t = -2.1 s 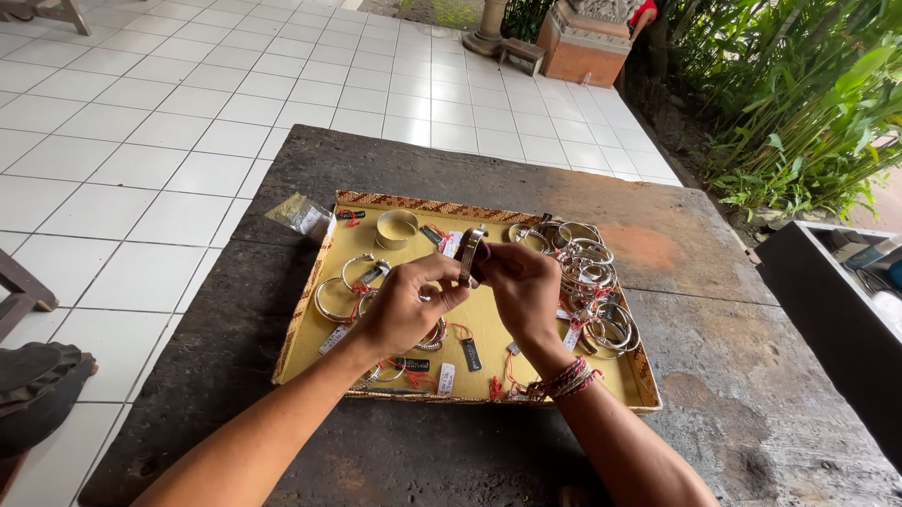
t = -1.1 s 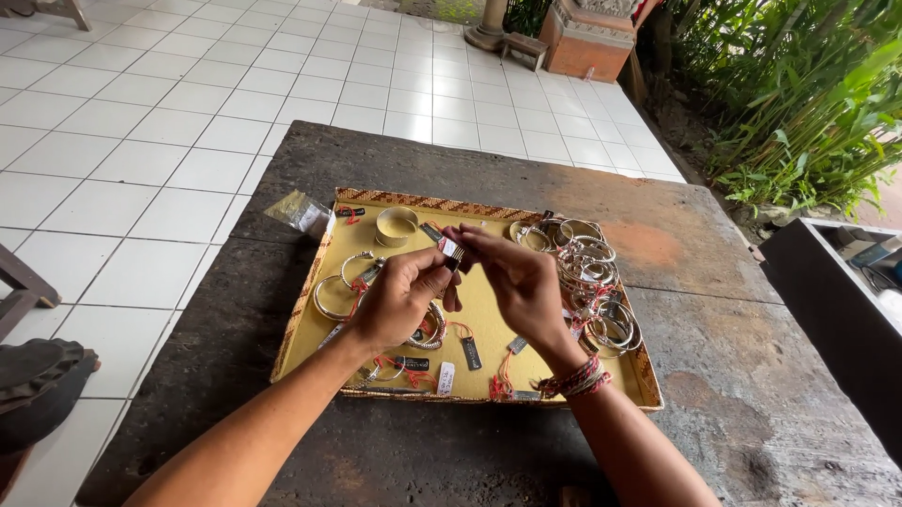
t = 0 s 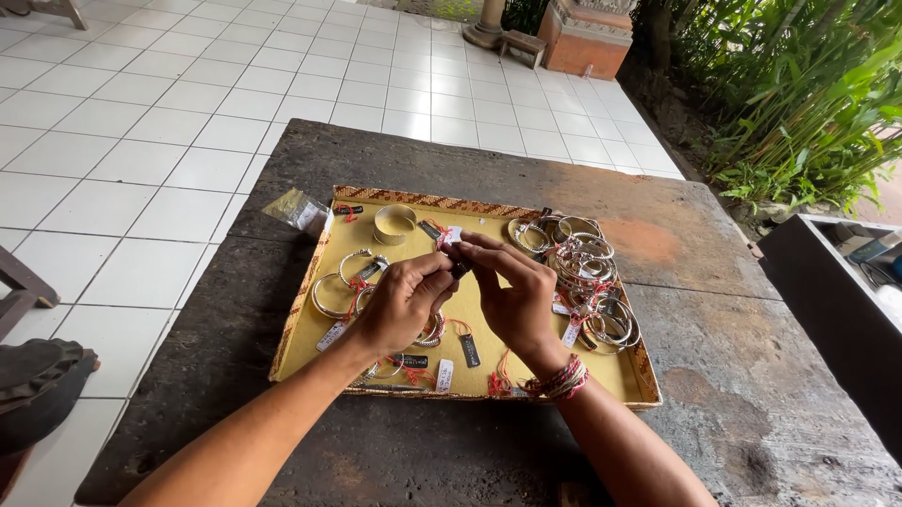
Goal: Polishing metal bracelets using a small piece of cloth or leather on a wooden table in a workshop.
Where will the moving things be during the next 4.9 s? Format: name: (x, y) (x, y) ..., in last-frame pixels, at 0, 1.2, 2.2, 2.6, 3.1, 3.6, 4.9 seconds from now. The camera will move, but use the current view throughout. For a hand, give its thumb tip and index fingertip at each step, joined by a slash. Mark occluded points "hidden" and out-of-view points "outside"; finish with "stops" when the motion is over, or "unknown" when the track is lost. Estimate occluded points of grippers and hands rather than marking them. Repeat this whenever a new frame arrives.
left hand: (450, 270)/(455, 296) (466, 280)/(468, 309) (458, 273)/(462, 302) (451, 266)/(460, 298) (456, 271)/(463, 302) (452, 269)/(461, 298) (447, 268)/(458, 295)
right hand: (466, 252)/(456, 249) (468, 241)/(462, 234) (466, 252)/(460, 246) (474, 256)/(468, 240) (471, 249)/(461, 242) (478, 255)/(470, 236) (458, 261)/(445, 255)

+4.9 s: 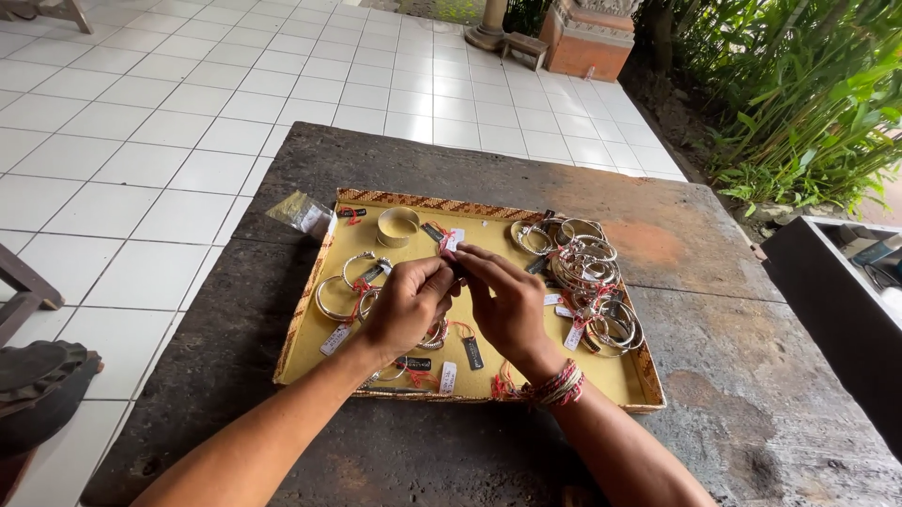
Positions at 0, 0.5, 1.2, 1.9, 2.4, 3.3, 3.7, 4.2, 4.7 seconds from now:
maroon polishing cloth: (457, 266) (465, 250) (459, 268) (468, 247) (473, 246) (458, 258) stops
left hand: (450, 269)/(460, 296) (460, 272)/(468, 301) (454, 271)/(461, 299) (445, 262)/(467, 274) (438, 254)/(456, 267) (452, 265)/(458, 292) stops
right hand: (460, 262)/(448, 256) (467, 252)/(459, 243) (462, 259)/(452, 251) (475, 254)/(468, 234) (471, 254)/(465, 223) (471, 260)/(451, 246) (463, 260)/(448, 244) (468, 260)/(451, 247) (472, 260)/(455, 249)

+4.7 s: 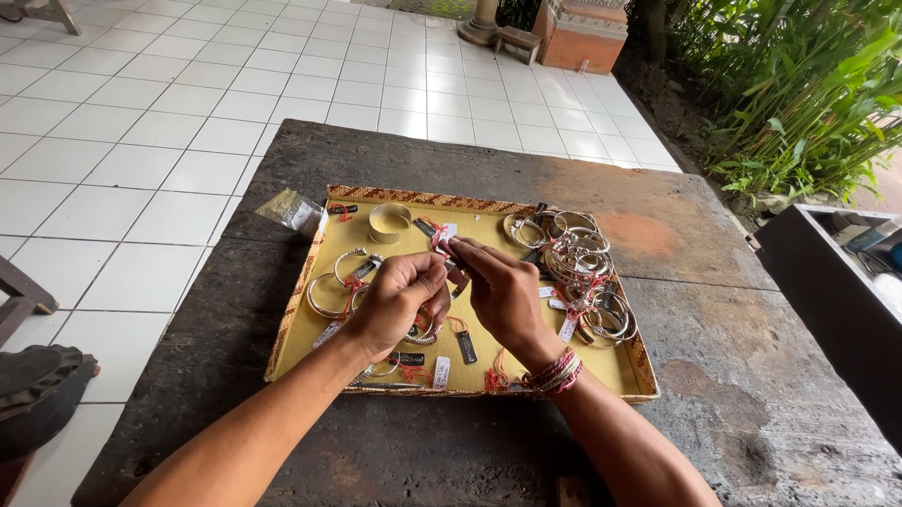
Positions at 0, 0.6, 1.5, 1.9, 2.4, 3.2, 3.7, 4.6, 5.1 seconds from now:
maroon polishing cloth: (454, 259) (461, 245) (458, 262) (480, 246) (472, 242) (480, 231) (453, 258) (456, 246) (456, 266)
flat silver cuff bracelet: (451, 269) (446, 260) (454, 277) (464, 270) (454, 263) (439, 255) (444, 250) (452, 257) (452, 254)
left hand: (448, 265)/(456, 290) (440, 256)/(451, 274) (457, 272)/(458, 294) (456, 275)/(464, 295) (443, 254)/(453, 275) (426, 247)/(434, 271) (431, 249)/(430, 275) (446, 259)/(447, 289) (431, 251)/(432, 281)
right hand: (465, 257)/(447, 245) (471, 251)/(470, 245) (461, 262)/(453, 263) (476, 244)/(473, 249) (467, 248)/(462, 243) (494, 230)/(473, 227) (450, 266)/(447, 239) (460, 257)/(451, 241) (458, 265)/(459, 259)

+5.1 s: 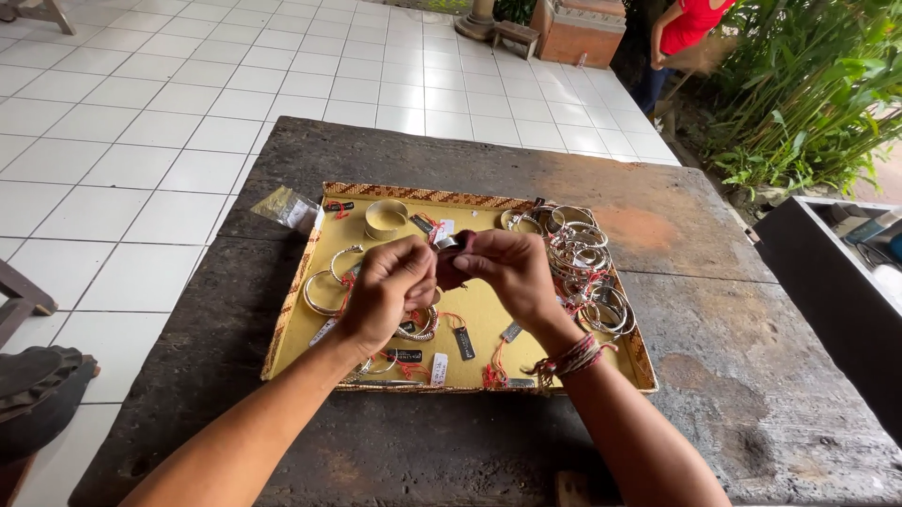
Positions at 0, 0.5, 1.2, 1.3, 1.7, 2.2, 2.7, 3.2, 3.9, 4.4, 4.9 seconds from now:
maroon polishing cloth: (452, 262) (480, 255) (547, 231) (546, 227) (557, 204) (524, 222) (468, 288) (470, 275) (484, 300) (490, 251) (477, 239)
flat silver cuff bracelet: (447, 249) (461, 237) (519, 223) stops
twisted silver bangle with tag: (414, 318) (414, 318) (414, 318) (414, 318) (414, 318) (412, 284) (425, 257) (431, 264) (430, 271) (431, 291) (436, 290)
left hand: (427, 247)/(429, 277) (451, 273)/(462, 264) (396, 222)/(404, 216) (392, 221)/(399, 214) (413, 277)/(417, 269) (409, 268)/(415, 265) (407, 245)/(411, 248) (416, 245)/(417, 253) (412, 244)/(415, 257) (420, 257)/(426, 268) (426, 262)/(429, 273)
right hand: (455, 260)/(456, 254) (482, 239)/(482, 245) (541, 226)/(536, 220) (545, 225)/(542, 221) (568, 189)/(558, 183) (527, 206)/(522, 204) (468, 278)/(459, 274) (477, 258)/(470, 258) (480, 281)/(466, 286) (487, 238)/(481, 234) (493, 226)/(489, 240)

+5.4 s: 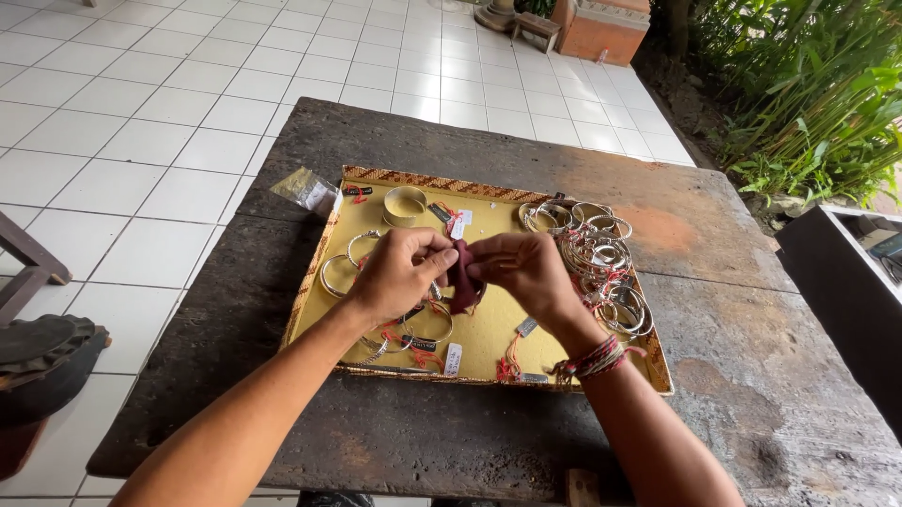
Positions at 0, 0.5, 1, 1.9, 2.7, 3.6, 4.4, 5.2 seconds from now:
maroon polishing cloth: (464, 277) (455, 265) (476, 251) (464, 265) (474, 242) (472, 258) (475, 268) (471, 253)
twisted silver bangle with tag: (454, 277) (453, 275) (465, 257) (454, 262) (460, 247) (461, 259) stops
left hand: (457, 250)/(458, 259) (453, 246)/(458, 276) (459, 244)/(469, 267) (458, 239)/(459, 279) (450, 231)/(462, 235) (462, 251)/(467, 245) (465, 242)/(465, 237) (455, 238)/(450, 256)
right hand: (467, 276)/(464, 254) (461, 256)/(460, 246) (478, 242)/(478, 231) (472, 255)/(469, 243) (479, 240)/(478, 236) (467, 265)/(466, 255) (479, 254)/(481, 262) (476, 255)/(475, 255)

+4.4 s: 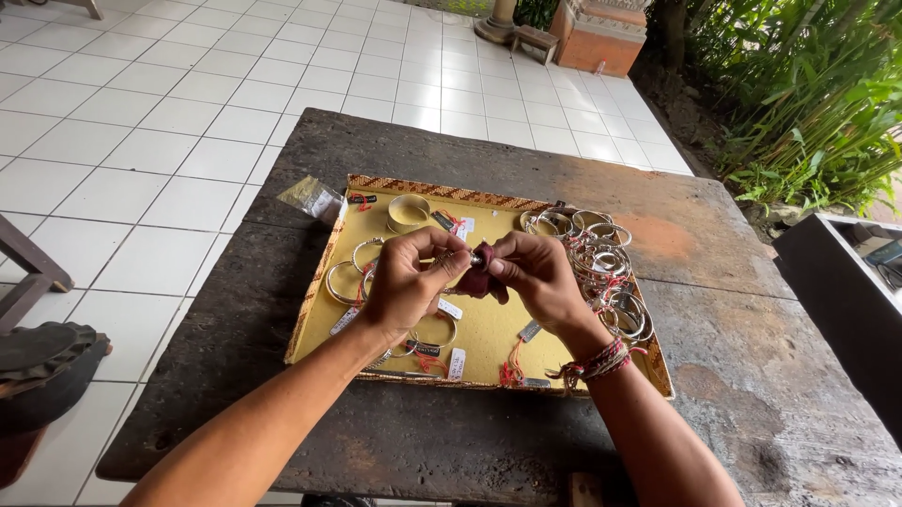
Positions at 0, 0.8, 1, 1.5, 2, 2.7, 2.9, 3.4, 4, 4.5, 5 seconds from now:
maroon polishing cloth: (479, 275) (475, 261) (476, 266) (476, 269) (466, 278) (475, 268) (465, 274) (465, 275) (489, 280) (453, 274) (478, 277)
left hand: (470, 250)/(469, 244) (460, 246)/(455, 263) (458, 243)/(458, 263) (461, 245)/(465, 277) (458, 246)/(462, 285) (457, 249)/(464, 277) (460, 246)/(460, 281) (441, 237)/(446, 272) (452, 241)/(446, 282) (435, 232)/(436, 265) (459, 241)/(453, 278)
right hand: (483, 261)/(485, 269) (480, 262)/(479, 263) (476, 261)/(476, 256) (474, 277)/(474, 272) (472, 256)/(470, 269) (480, 260)/(484, 262) (473, 256)/(471, 261) (472, 264)/(473, 265) (490, 256)/(488, 278) (461, 265)/(470, 257) (459, 260)/(464, 257)

